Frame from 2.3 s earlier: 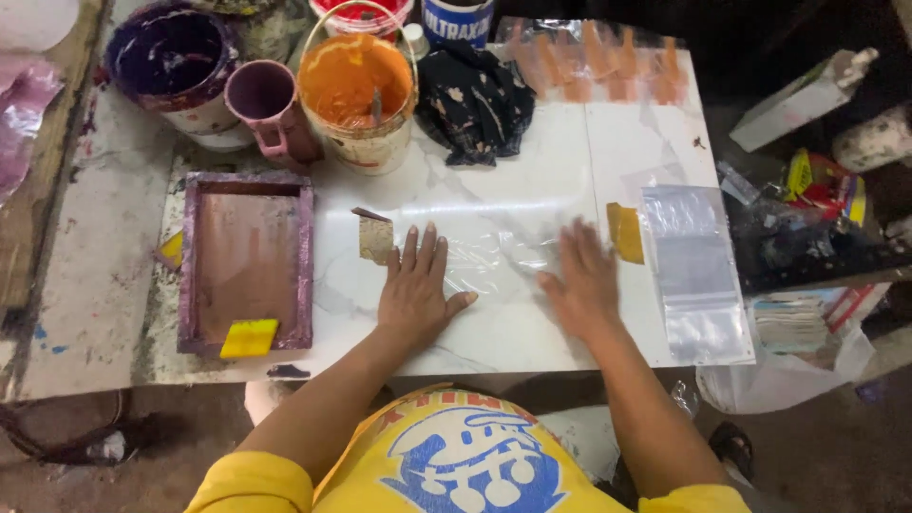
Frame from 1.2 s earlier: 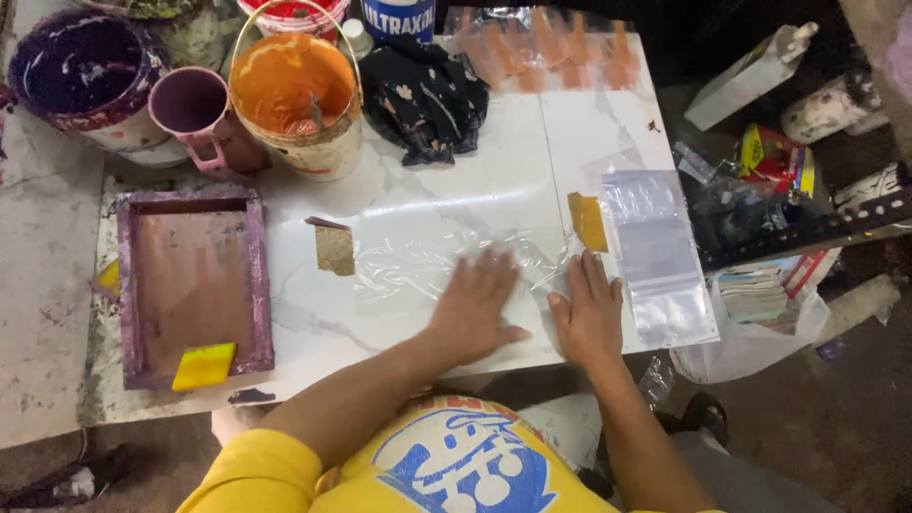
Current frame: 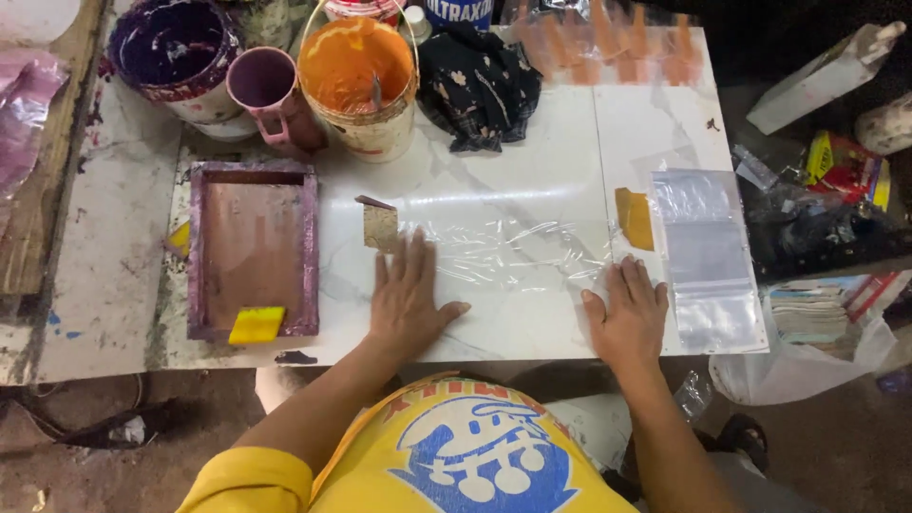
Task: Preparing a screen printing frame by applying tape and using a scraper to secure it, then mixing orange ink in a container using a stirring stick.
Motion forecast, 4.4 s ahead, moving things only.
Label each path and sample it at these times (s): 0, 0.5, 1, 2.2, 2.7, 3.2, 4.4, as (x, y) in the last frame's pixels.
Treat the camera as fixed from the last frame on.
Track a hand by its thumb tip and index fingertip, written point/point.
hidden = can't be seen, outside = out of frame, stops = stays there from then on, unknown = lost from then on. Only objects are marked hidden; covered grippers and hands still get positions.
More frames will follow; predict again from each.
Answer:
purple screen printing frame: (254, 251) (254, 251) (254, 251) (254, 251) (254, 251) (263, 251) (302, 272)
yellow scraper: (256, 325) (256, 325) (256, 325) (256, 325) (256, 325) (261, 326) (293, 355)
left hand: (471, 301)/(431, 245) (385, 221)/(385, 207) (441, 251)/(429, 213) (453, 306)/(432, 265) (445, 300)/(419, 259) (216, 267)/(182, 249) (246, 286)/(226, 290)
right hand: (585, 292)/(611, 268) (586, 291)/(610, 267) (586, 291)/(613, 269) (566, 307)/(588, 282) (575, 302)/(596, 284) (565, 306)/(585, 280) (561, 302)/(585, 276)

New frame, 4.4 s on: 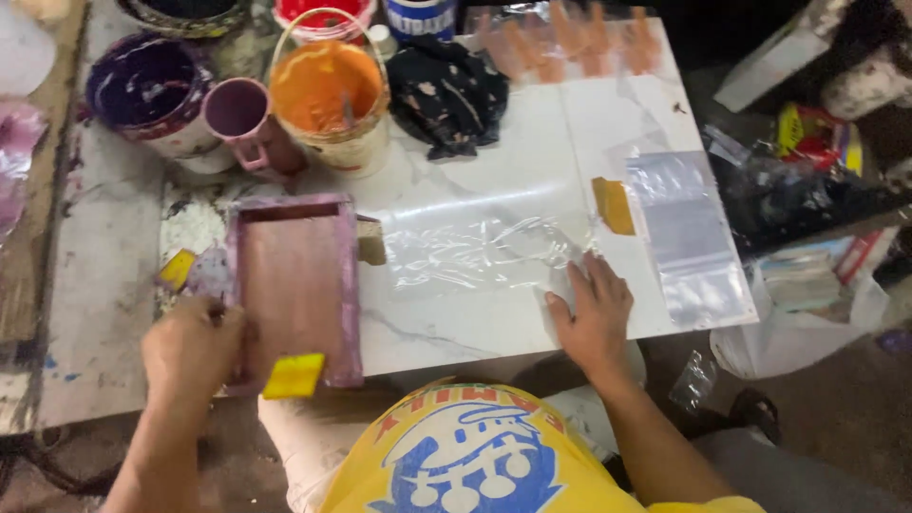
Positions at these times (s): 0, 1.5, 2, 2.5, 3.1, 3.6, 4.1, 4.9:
purple screen printing frame: (295, 294) (547, 234) (563, 242) (562, 242) (583, 239) (561, 250) (602, 240) (589, 242)
yellow scraper: (294, 376) (549, 305) (568, 314) (568, 315) (599, 314) (576, 324) (619, 315) (610, 315)
left hand: (240, 312)/(220, 318) (505, 256)/(490, 248) (524, 265)/(511, 258) (520, 261)/(508, 257) (547, 273)/(536, 262) (523, 283)/(513, 270) (566, 275)/(555, 264) (553, 281)/(544, 264)
right hand: (550, 295)/(570, 267) (628, 299)/(614, 273) (639, 297)/(627, 278) (637, 300)/(628, 280) (654, 290)/(650, 273) (631, 296)/(625, 279) (678, 286)/(669, 271) (665, 284)/(658, 269)

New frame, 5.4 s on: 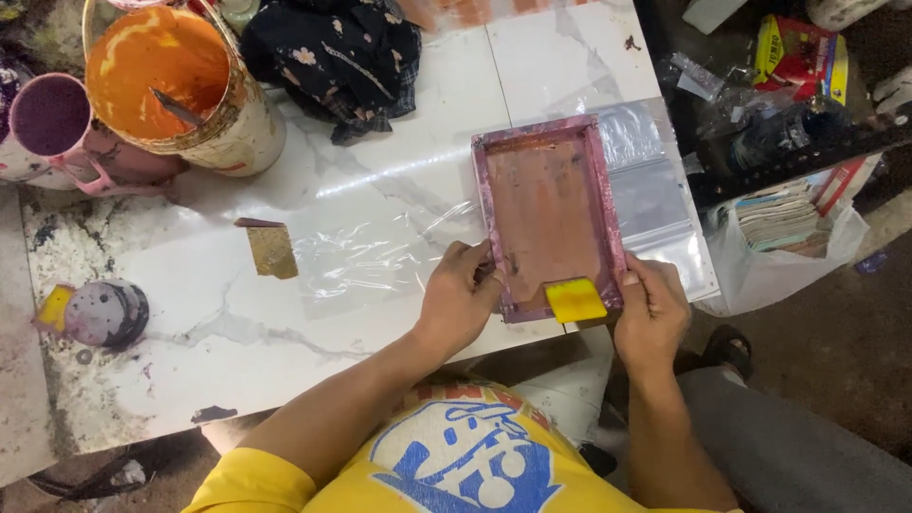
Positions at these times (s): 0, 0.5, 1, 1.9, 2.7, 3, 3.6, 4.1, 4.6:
purple screen printing frame: (549, 218) (511, 214) (492, 235) (498, 233) (540, 221) (532, 223) (522, 230) stops
yellow scraper: (574, 301) (536, 295) (522, 313) (528, 311) (566, 300) (559, 301) (553, 309) (549, 300) (548, 302)
left hand: (499, 272)/(490, 249) (461, 267)/(454, 241) (448, 287)/(438, 266) (450, 288)/(441, 265) (492, 274)/(485, 248) (483, 277)/(475, 251) (475, 290)/(470, 259) stops
right hand: (633, 272)/(625, 254) (590, 268)/(585, 251) (572, 283)/(566, 265) (577, 282)/(571, 265) (620, 272)/(614, 256) (610, 273)/(605, 257) (605, 280)/(598, 264) (601, 272)/(594, 256) (599, 272)/(592, 257)

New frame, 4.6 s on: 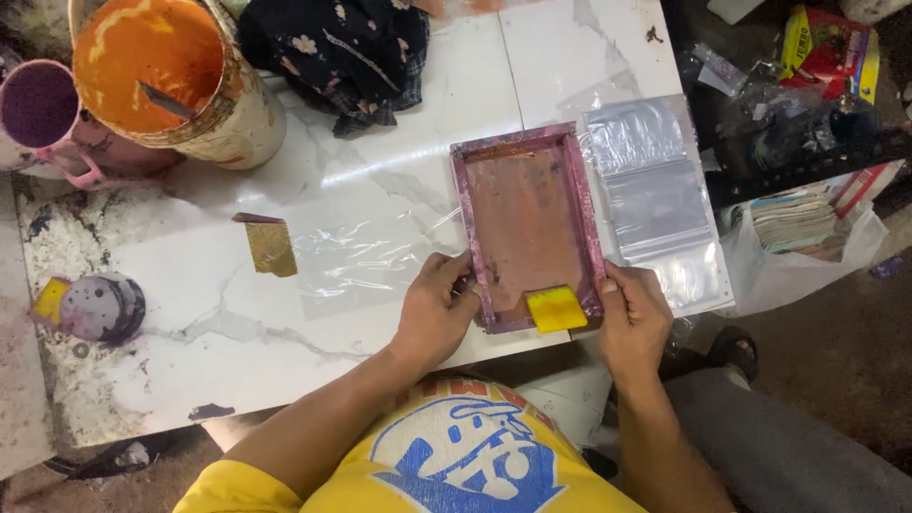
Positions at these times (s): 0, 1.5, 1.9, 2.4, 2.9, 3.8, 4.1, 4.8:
left hand: (477, 289)/(471, 257) (477, 293)/(467, 259) (479, 293)/(467, 257) (477, 295)/(467, 258) (407, 311)/(405, 287) (468, 339)/(475, 313) stops

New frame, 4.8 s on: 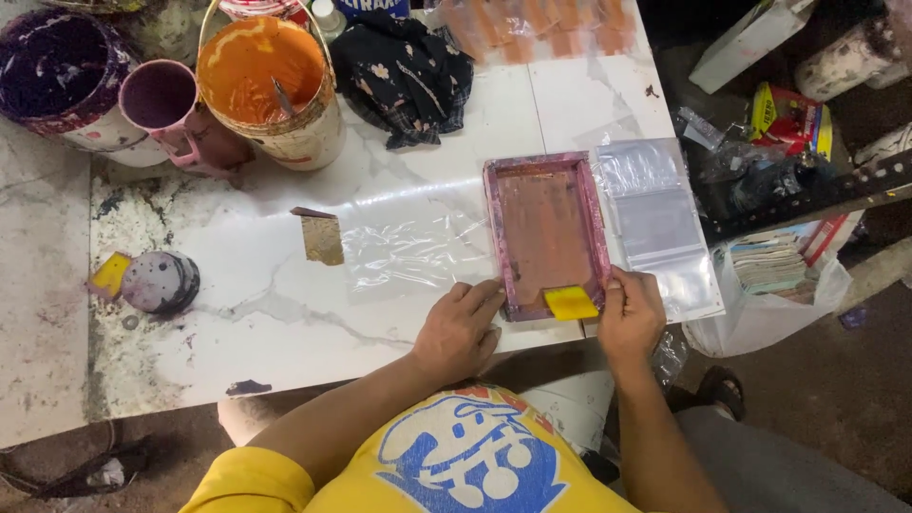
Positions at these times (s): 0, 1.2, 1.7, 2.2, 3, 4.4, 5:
black floral cloth: (403, 78) (403, 78) (390, 79) (417, 130) (438, 68) stops
bucket of orange ink: (271, 91) (271, 91) (271, 91) (271, 91) (272, 94) (374, 232) (391, 227)
stirring stick: (282, 98) (282, 98) (282, 98) (282, 98) (282, 98) (282, 98) (420, 279)
left hand: (496, 329)/(504, 297) (419, 289)/(412, 255) (414, 291)/(406, 255) (396, 136)/(411, 132) (279, 186)/(233, 156) (243, 216)/(336, 189) (289, 205)/(308, 189)
right hand: (614, 282)/(608, 272) (464, 199)/(474, 223) (422, 68)/(426, 72) (426, 125)/(435, 141) (377, 122)/(364, 94) (492, 265)/(472, 250) (408, 324)/(395, 310)

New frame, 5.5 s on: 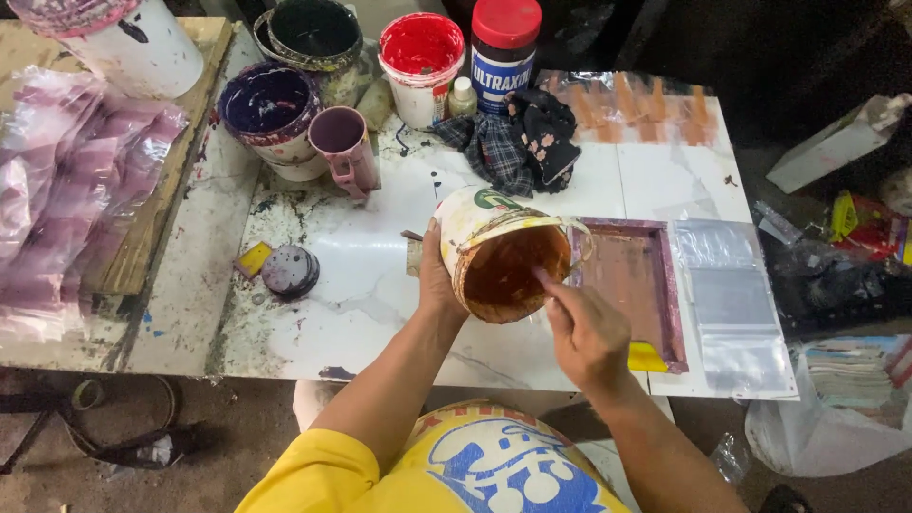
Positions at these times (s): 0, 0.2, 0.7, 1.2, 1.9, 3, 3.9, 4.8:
stirring stick: (547, 282) (527, 289) (527, 300) (523, 305) (526, 305) (551, 293) (535, 299) (534, 311)
left hand: (446, 222)/(447, 216) (445, 220)/(446, 213) (455, 222)/(460, 214) (450, 218)/(454, 214) (455, 210)/(461, 206) (458, 215)/(459, 209) (457, 217)/(466, 210) (457, 220)/(469, 214)
right hand: (547, 301)/(543, 292) (539, 307)/(535, 297) (523, 309)/(523, 303) (530, 315)/(514, 314) (525, 306)/(522, 304) (550, 301)/(550, 302) (557, 310)/(552, 308) (539, 311)/(532, 311)

